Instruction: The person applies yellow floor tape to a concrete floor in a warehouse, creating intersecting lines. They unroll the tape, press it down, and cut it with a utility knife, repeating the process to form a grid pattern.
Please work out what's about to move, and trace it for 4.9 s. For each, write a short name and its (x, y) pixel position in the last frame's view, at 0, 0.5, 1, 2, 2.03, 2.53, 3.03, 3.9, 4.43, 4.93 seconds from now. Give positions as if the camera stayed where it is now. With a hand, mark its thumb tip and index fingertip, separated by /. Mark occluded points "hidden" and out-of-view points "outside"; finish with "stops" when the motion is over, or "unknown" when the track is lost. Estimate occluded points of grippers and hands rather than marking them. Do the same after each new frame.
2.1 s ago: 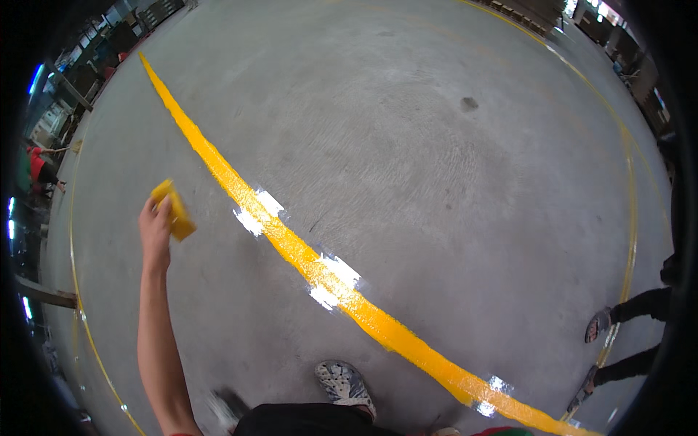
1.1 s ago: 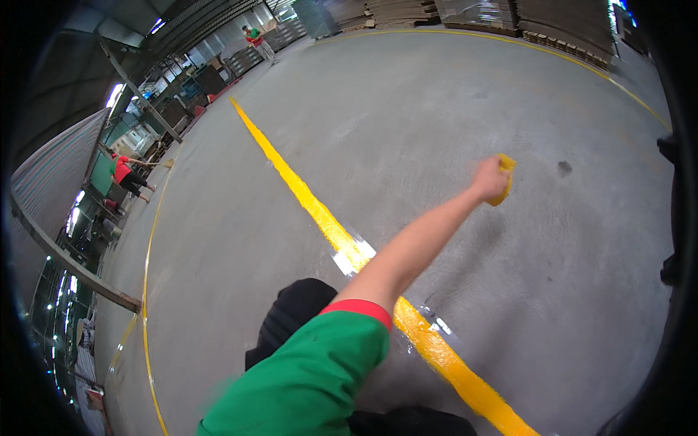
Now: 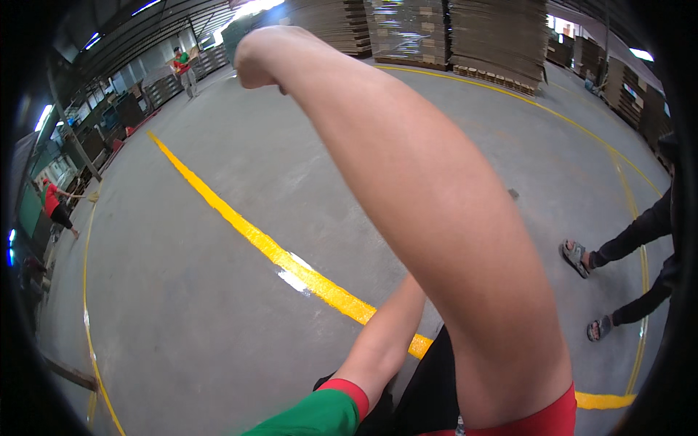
yellow tape roll: (466, 225) (442, 213) (497, 232) (461, 204) (454, 198) (436, 187) (482, 215) (511, 212) (506, 214) (518, 210)
left hand: (450, 220)/(449, 218) (441, 205)/(430, 201) (500, 218)/(498, 218) (462, 186)/(466, 186) (458, 181)/(462, 182) (443, 168)/(444, 170) (481, 196)/(483, 192) (512, 192)/(508, 177) (491, 211)/(483, 199) (492, 245)/(490, 238)
right hand: (270, 71)/(281, 77) (458, 187)/(466, 188) (503, 272)/(513, 249) (513, 264)/(513, 247) (520, 270)/(521, 256) outside outside (569, 270)/(565, 252) (519, 249)/(519, 238) (514, 240)/(517, 233)

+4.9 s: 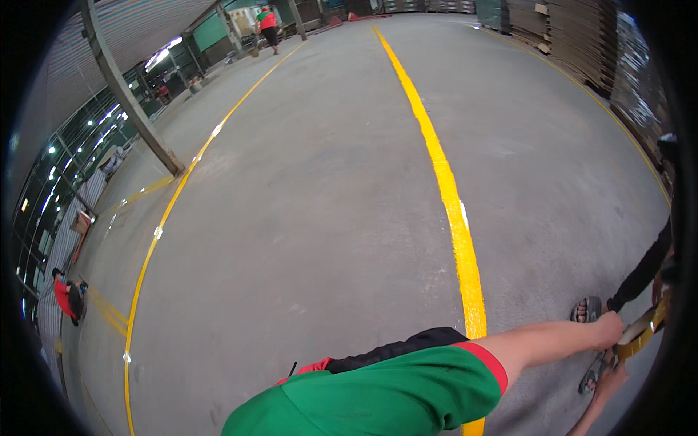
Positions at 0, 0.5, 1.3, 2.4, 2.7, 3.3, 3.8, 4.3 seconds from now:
yellow tape roll: (637, 338) (634, 331) (615, 339) (618, 334) (616, 333) (615, 323) (626, 326) (648, 333)
thin metal rod: hidden hidden (596, 352) (599, 348) (597, 347) (596, 338) (606, 341) (632, 348)
left hand: (601, 347)/(605, 340) (597, 339)/(601, 335) (584, 341)/(586, 337) (589, 338)/(593, 332) (587, 338)/(589, 333) (587, 328)/(588, 321) (600, 329)/(600, 324) (627, 334)/(627, 330)
right hand: (613, 361)/(618, 358) (613, 359)/(615, 355) (595, 366)/(594, 368) (599, 364)/(601, 362) (597, 363)/(598, 363) (596, 355)/(596, 357) (604, 356)/(604, 358) (630, 362)/(627, 367)

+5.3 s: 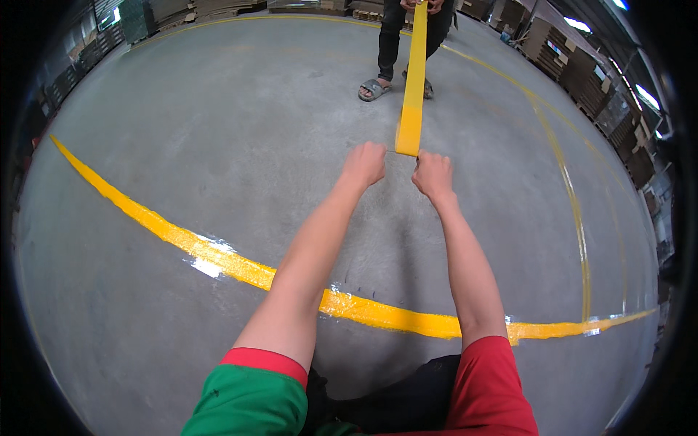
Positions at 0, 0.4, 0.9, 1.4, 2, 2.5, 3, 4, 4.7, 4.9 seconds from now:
yellow tape roll: (409, 133) (416, 180) (443, 158) (421, 172) (428, 164) (427, 185) (430, 174) (420, 193) (412, 196) (419, 182)
thin metal rod: (402, 154) (409, 197) (433, 178) (415, 189) (420, 183) (421, 206) (423, 195) (414, 212) (408, 216) (413, 202)
left hand: (377, 160)/(376, 158) (383, 196)/(385, 193) (407, 181)/(408, 178) (388, 187)/(389, 183) (394, 186)/(396, 183) (390, 213)/(393, 209) (395, 198)/(397, 195) (386, 217)/(389, 213) (381, 221)/(384, 217) (389, 207)/(391, 203)
right hand: (422, 168)/(421, 164) (427, 204)/(427, 203) (449, 190)/(448, 187) (434, 195)/(432, 191) (437, 192)/(435, 188) (434, 219)/(432, 215) (437, 208)/(436, 204) (430, 229)/(427, 226) (423, 232)/(421, 227) (430, 218)/(428, 214)

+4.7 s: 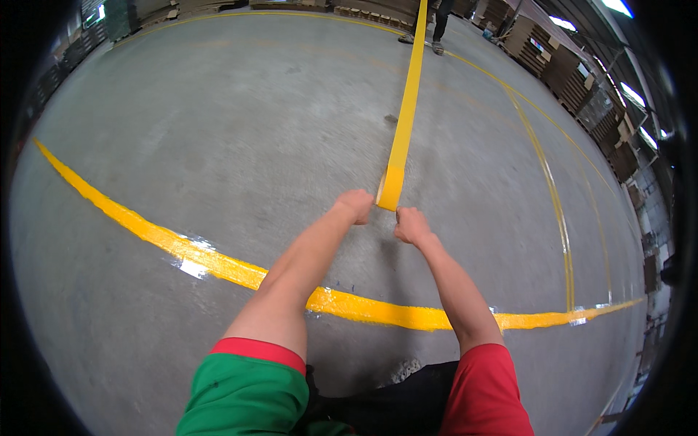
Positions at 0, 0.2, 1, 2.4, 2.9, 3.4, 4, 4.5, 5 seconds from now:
yellow tape roll: (389, 189) (396, 173) (396, 178) (376, 196) (386, 194) (397, 174) (361, 240) (353, 263) (350, 268)
thin metal rod: (385, 208) (390, 194) (391, 199) (369, 213) (379, 209) (388, 189) (356, 261) (347, 287) (344, 294)
left hand: (358, 213)/(361, 210) (365, 199)/(367, 196) (367, 208)/(367, 202) (348, 218)/(346, 216) (370, 206)/(362, 203) (369, 201)/(372, 186) (344, 269)/(335, 263) (331, 295)/(324, 290) (330, 303)/(321, 298)
right hand: (401, 224)/(399, 219) (407, 210)/(406, 206) (406, 213)/(404, 209) (386, 231)/(386, 224) (393, 219)/(394, 220) (406, 197)/(407, 198) (369, 269)/(370, 271) (362, 292)/(365, 294) (359, 299)/(362, 301)

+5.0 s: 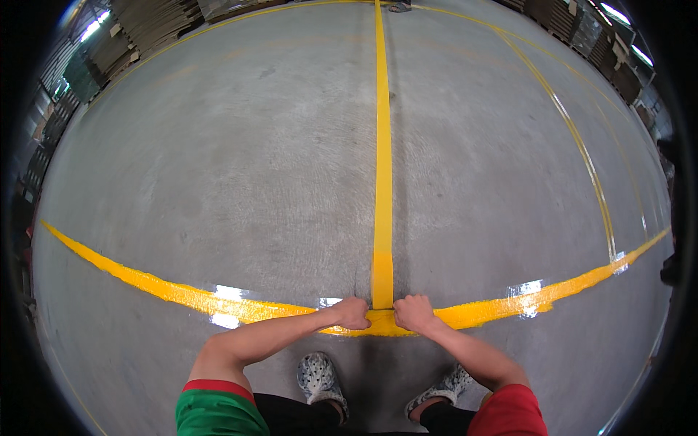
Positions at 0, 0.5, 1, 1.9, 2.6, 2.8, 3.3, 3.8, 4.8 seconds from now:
yellow tape roll: (382, 280) (388, 252) (394, 204) (406, 196) (394, 280) (391, 266) (385, 288) (391, 310) (398, 288)
thin metal rod: (381, 310) (387, 279) (392, 231) (409, 219) (393, 271) (389, 284) (379, 314) (403, 293) (448, 249)
left hand: (368, 324)/(357, 319) (372, 295)/(363, 290) (384, 245)/(375, 244) (399, 185)/(403, 186) (394, 302)/(391, 314) (387, 286)/(379, 301) (380, 287)/(382, 287) (404, 330)/(401, 340) (397, 308)/(400, 312)
right hand: (398, 311)/(401, 311) (399, 289)/(404, 279) (393, 232)/(409, 235) (403, 225)/(416, 233) (418, 258)/(421, 257) (412, 271)/(412, 270) (408, 311)/(406, 311) (424, 296)/(424, 298) (409, 288)/(402, 296)

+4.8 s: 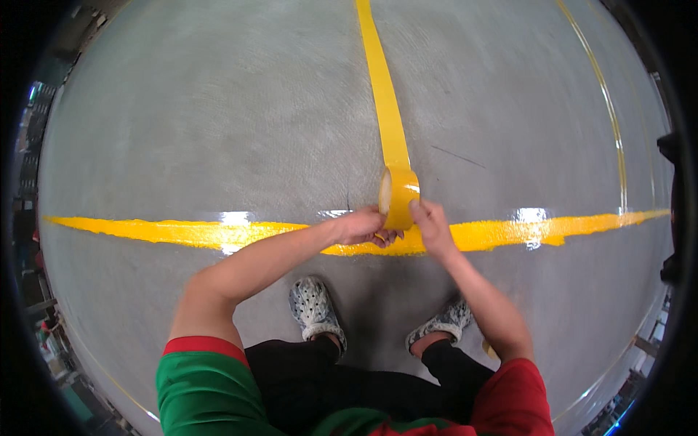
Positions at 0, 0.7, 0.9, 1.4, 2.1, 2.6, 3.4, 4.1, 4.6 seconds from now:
yellow tape roll: (399, 198) (404, 234) (405, 230) (400, 232) (400, 230) (399, 230) (404, 227) (405, 225) (399, 284)
left hand: (398, 223)/(402, 228) (402, 178)/(404, 187) (401, 181)/(403, 189) (404, 178)/(405, 187) (406, 175)/(405, 185) (406, 176)/(405, 186) (392, 168)/(375, 164) (405, 191)/(403, 198) (410, 192)/(407, 199)
right hand: (412, 200)/(403, 209) (402, 238)/(397, 241) (405, 233)/(401, 239) (402, 235)/(395, 238) (402, 235)/(393, 235) (403, 234)/(393, 236) (407, 219)/(396, 221) (399, 251)/(398, 235) (406, 275)/(399, 284)

